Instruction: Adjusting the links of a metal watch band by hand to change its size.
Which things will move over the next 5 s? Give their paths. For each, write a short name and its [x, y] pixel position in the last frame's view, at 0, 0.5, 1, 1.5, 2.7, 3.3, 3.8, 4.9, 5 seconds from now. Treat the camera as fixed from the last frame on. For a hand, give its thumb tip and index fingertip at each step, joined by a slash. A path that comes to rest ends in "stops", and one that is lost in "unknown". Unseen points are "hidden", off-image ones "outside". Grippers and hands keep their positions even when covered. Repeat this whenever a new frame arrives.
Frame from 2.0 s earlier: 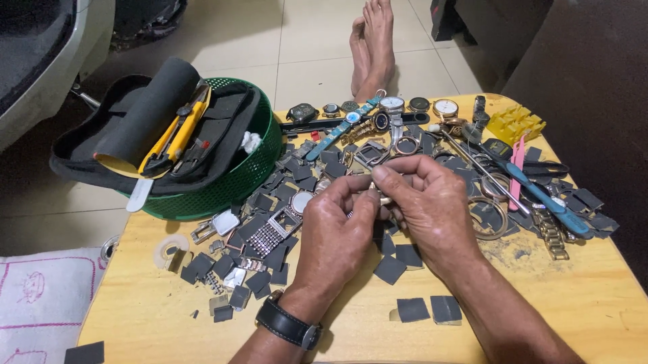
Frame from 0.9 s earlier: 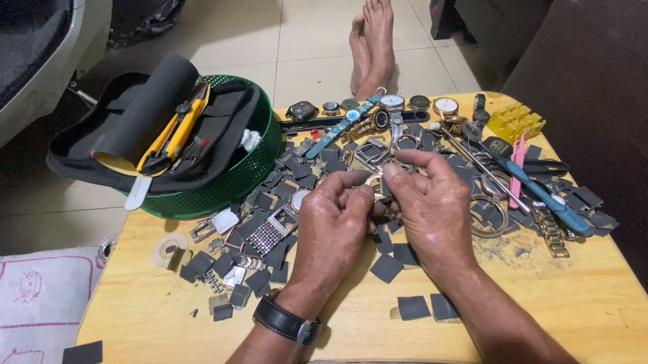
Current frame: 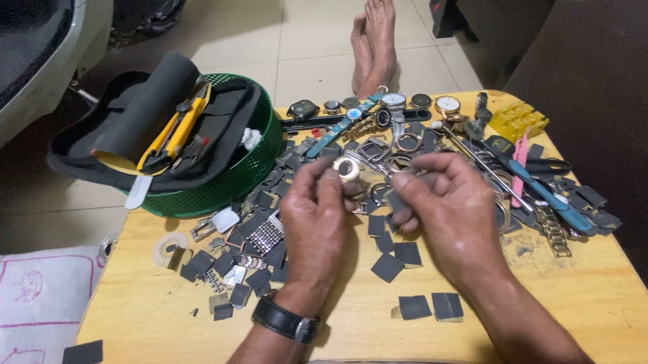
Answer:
gold-cased metal band watch: [347, 171] [343, 167] [369, 182] [375, 193] [367, 200] [375, 201] [374, 200] stops
small dark sandpaper piece: [397, 200] [415, 185] [376, 177] [374, 189] hidden hidden hidden hidden hidden
left hand: [340, 178]/[338, 155] [333, 174]/[332, 153] [359, 185]/[369, 171] [360, 189]/[374, 181] [356, 185]/[364, 198] [364, 191]/[373, 199] [364, 190]/[374, 198] [364, 190]/[371, 198] [361, 189]/[369, 195]
right hand: [400, 186]/[411, 165] [422, 171]/[436, 154] [381, 182]/[381, 168] [381, 189]/[377, 178] [374, 198]/[381, 195] [380, 183]/[382, 171] [379, 191]/[381, 166] [377, 196]/[375, 168] [375, 196]/[375, 169]

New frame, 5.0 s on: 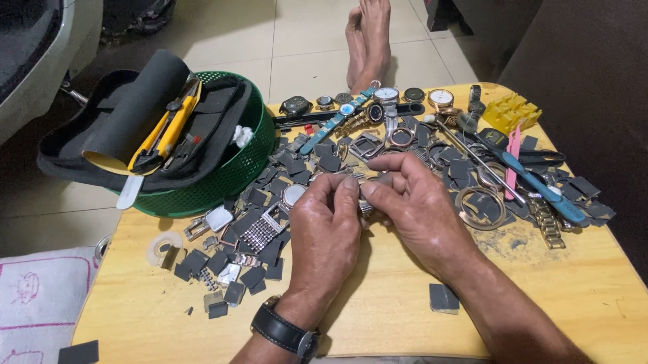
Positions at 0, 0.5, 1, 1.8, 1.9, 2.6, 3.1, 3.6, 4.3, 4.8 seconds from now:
gold-cased metal band watch: [363, 197] [374, 205] [362, 198] [361, 198] [370, 200] [379, 202] stops
small dark sandpaper piece: hidden hidden [380, 180] [381, 183] [382, 183] [388, 180] [392, 178] [394, 176] hidden hidden
left hand: [354, 186]/[362, 192] [363, 191]/[373, 197] [353, 184]/[361, 190] [353, 185]/[361, 188] [358, 188]/[367, 192] [364, 202]/[378, 182] [365, 200]/[380, 180] [362, 200]/[353, 161] [367, 205]/[352, 163] [370, 199]/[358, 163]
right hand: [368, 192]/[369, 165] [371, 175]/[371, 165] [367, 192]/[372, 156] [367, 198]/[369, 161] [374, 178]/[372, 163] [376, 177]/[378, 159] [375, 188]/[385, 154] [372, 188]/[382, 158] [379, 179]/[384, 162] [376, 190]/[379, 162]

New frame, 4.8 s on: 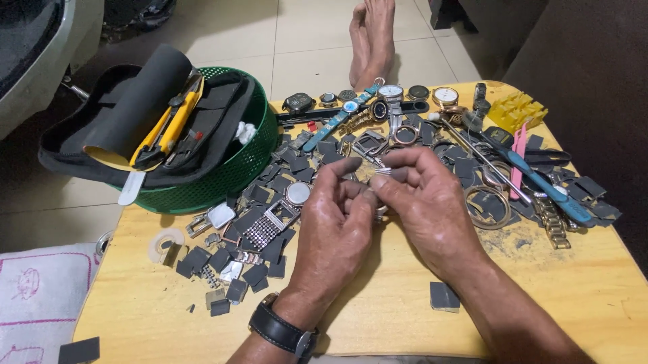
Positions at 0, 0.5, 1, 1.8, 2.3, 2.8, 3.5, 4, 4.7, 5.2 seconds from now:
left hand: [372, 196]/[361, 160] [381, 203]/[372, 168] [377, 206]/[377, 204] [375, 205]/[373, 199] [368, 203]/[368, 196] [374, 203]/[372, 200] [371, 207]/[373, 197] [371, 201]/[368, 193] [368, 205]/[368, 193] [372, 209]/[372, 200]
right hand: [378, 188]/[381, 159] [384, 175]/[387, 156] [384, 171]/[391, 159] [377, 185]/[385, 156] [377, 187]/[380, 157] [380, 178]/[388, 159] [379, 175]/[386, 159] [372, 184]/[377, 158] [375, 185]/[383, 153] [378, 175]/[383, 157]

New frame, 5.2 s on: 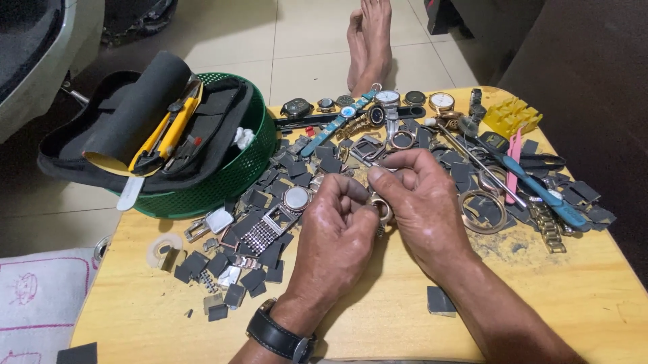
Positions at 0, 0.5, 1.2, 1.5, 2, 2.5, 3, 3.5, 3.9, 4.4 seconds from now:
left hand: [370, 214]/[370, 205] [370, 215]/[370, 210] [379, 204]/[374, 201] [384, 202]/[377, 200] [386, 212]/[386, 220] [376, 207]/[382, 205] [380, 209]/[383, 212] [380, 206]/[382, 210] [382, 208]/[381, 218] [375, 209]/[380, 209]
right hand: [376, 180]/[381, 162] [376, 180]/[381, 166] [379, 185]/[385, 158] [381, 184]/[391, 154] [381, 175]/[391, 160] [379, 187]/[373, 172] [383, 181]/[377, 169] [376, 189]/[374, 166] [379, 183]/[377, 167] [373, 193]/[375, 163]

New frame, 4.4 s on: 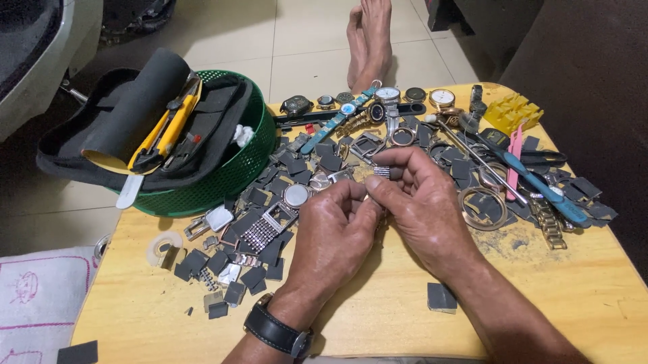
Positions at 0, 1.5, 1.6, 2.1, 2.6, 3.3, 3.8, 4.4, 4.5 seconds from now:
right hand: [372, 189]/[374, 160] [381, 178]/[387, 155] [382, 173]/[385, 158] [380, 175]/[387, 157] [374, 186]/[381, 154] [377, 179]/[380, 161] [378, 185]/[380, 161] [380, 173]/[384, 161] [372, 187]/[379, 158]

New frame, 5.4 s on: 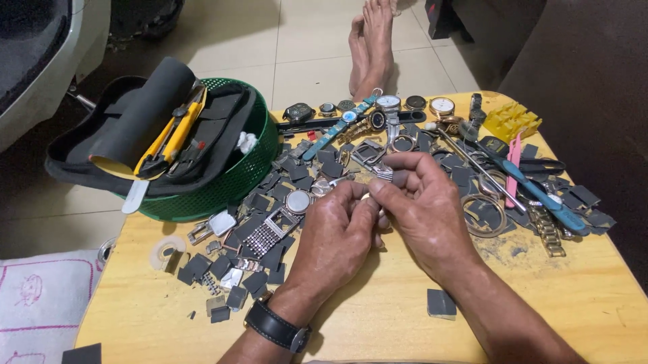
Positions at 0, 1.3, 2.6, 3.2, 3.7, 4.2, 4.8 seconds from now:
right hand: [376, 190]/[384, 160] [382, 163]/[394, 157] [389, 161]/[396, 155] [393, 163]/[400, 156] [385, 168]/[396, 157] [384, 168]/[394, 154] [373, 176]/[386, 159]

